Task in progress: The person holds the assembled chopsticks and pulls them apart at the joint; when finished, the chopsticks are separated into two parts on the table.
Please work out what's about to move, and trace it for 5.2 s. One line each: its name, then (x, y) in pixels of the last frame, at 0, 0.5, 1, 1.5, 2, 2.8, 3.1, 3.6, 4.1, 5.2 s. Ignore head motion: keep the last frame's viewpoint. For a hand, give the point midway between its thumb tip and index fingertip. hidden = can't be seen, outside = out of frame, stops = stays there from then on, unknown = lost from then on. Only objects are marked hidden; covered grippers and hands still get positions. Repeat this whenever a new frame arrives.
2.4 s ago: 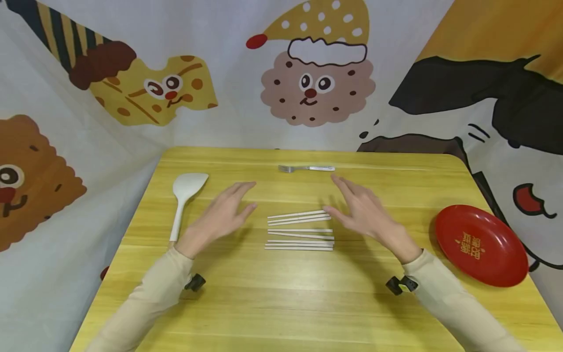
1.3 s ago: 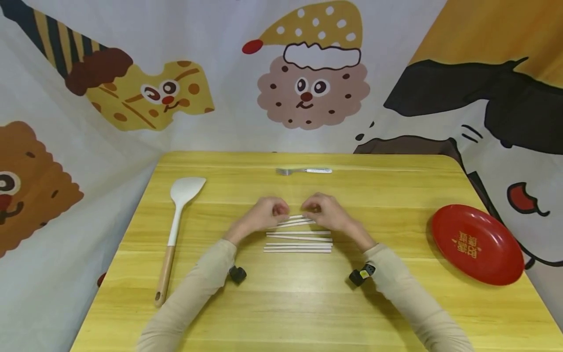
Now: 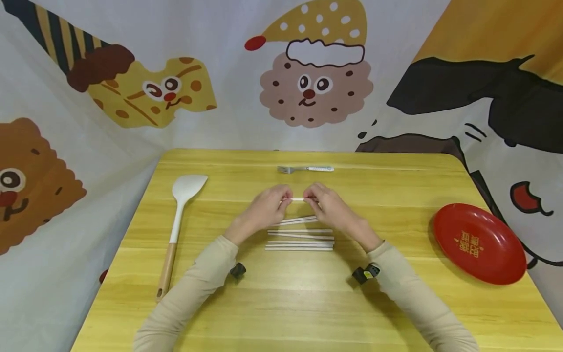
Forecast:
white chopstick half: (283, 199) (286, 200) (196, 185) (236, 183) (265, 181) (278, 179) stops
white chopstick half: (312, 199) (314, 200) (396, 191) (362, 187) (346, 182) (330, 180) stops
left hand: (293, 203) (294, 203) (207, 185) (242, 183) (270, 181) (282, 180) (283, 179) (281, 180) (288, 209) (294, 219)
right hand: (305, 201) (307, 202) (388, 189) (358, 185) (341, 180) (325, 178) (324, 178) (324, 180) (310, 205) (305, 217)

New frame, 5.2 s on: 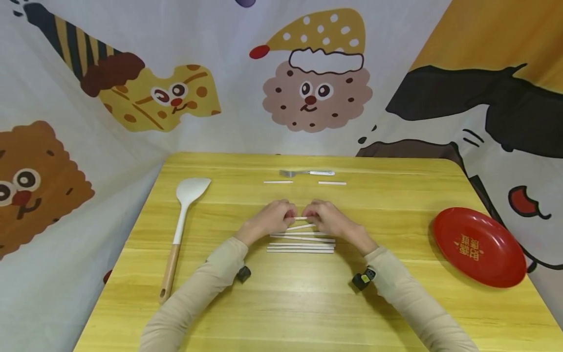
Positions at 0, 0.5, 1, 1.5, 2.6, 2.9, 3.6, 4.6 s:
white chopstick half: (286, 218) (285, 210) (216, 188) (246, 184) (280, 187) stops
white chopstick half: (315, 218) (312, 210) (377, 198) (356, 189) (332, 188) stops
left hand: (296, 221) (296, 213) (227, 189) (252, 183) (287, 186) (286, 187) (287, 187) (300, 226)
right hand: (306, 219) (304, 211) (373, 195) (354, 187) (329, 187) (328, 188) (327, 187) (311, 227)

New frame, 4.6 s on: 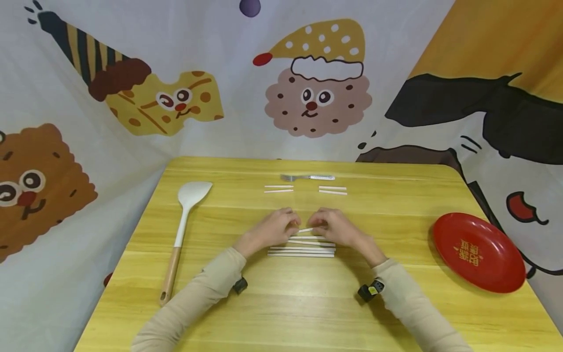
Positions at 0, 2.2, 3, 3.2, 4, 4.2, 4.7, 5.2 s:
white chopstick half: (287, 233) (222, 188) (268, 186) (275, 190) (280, 196) stops
white chopstick half: (318, 228) (378, 203) (340, 194) (336, 194) stops
left hand: (301, 229) (232, 189) (273, 188) (280, 190) (284, 196) (284, 197) (293, 200) (299, 222)
right hand: (311, 230) (372, 201) (338, 192) (333, 192) (328, 197) (328, 197) (327, 197) (317, 216)

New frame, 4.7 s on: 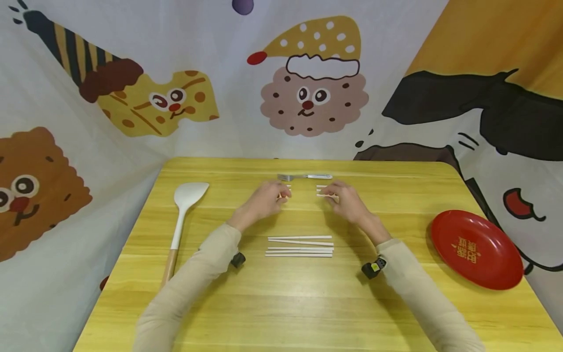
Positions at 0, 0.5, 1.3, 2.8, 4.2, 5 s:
white chopstick half: (283, 238) (283, 238) (286, 237) hidden (278, 199) (280, 204)
white chopstick half: (317, 237) (317, 237) (317, 236) hidden (330, 200) (331, 202)
left hand: (290, 199) (296, 222) (296, 239) unknown
right hand: (325, 197) (315, 216) (309, 238) unknown

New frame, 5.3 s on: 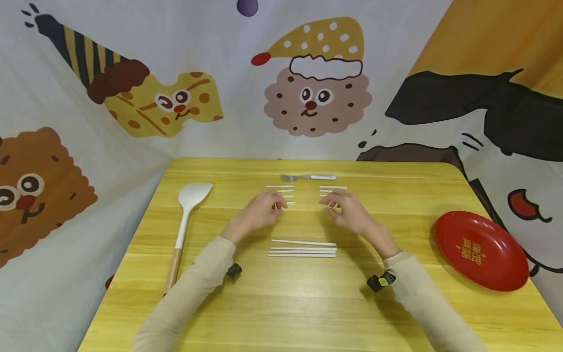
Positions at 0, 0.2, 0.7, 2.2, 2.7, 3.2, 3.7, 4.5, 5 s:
white chopstick half: (287, 242) (287, 242) (289, 242) (223, 194) (267, 199) (281, 206) (283, 210) stops
white chopstick half: (321, 243) (321, 243) (321, 245) (386, 211) (348, 208) (337, 206) stops
left hand: (286, 211) (290, 223) (296, 244) (231, 195) (270, 199) (283, 206) (287, 211) (289, 224) (292, 246)
right hand: (325, 207) (322, 218) (314, 242) (380, 210) (345, 206) (333, 205) (331, 208) (328, 217) (312, 246)

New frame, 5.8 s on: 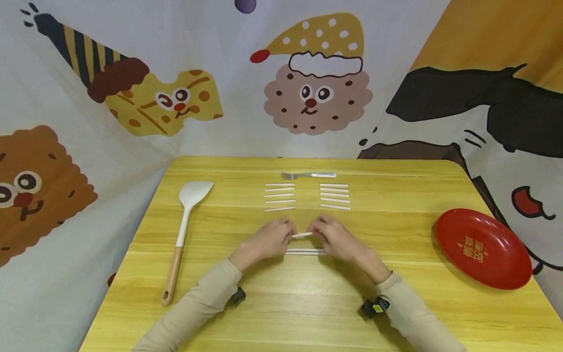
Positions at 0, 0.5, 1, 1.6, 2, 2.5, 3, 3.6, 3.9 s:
white chopstick half: (288, 238) (288, 225) (216, 209) (264, 211) (276, 214) (277, 216) (278, 216) (281, 215) (284, 216)
white chopstick half: (318, 233) (316, 224) (330, 217) (345, 209) (335, 212) stops
left hand: (295, 238) (299, 228) (229, 211) (273, 213) (282, 214) (284, 217) (280, 217) (282, 217) (289, 225)

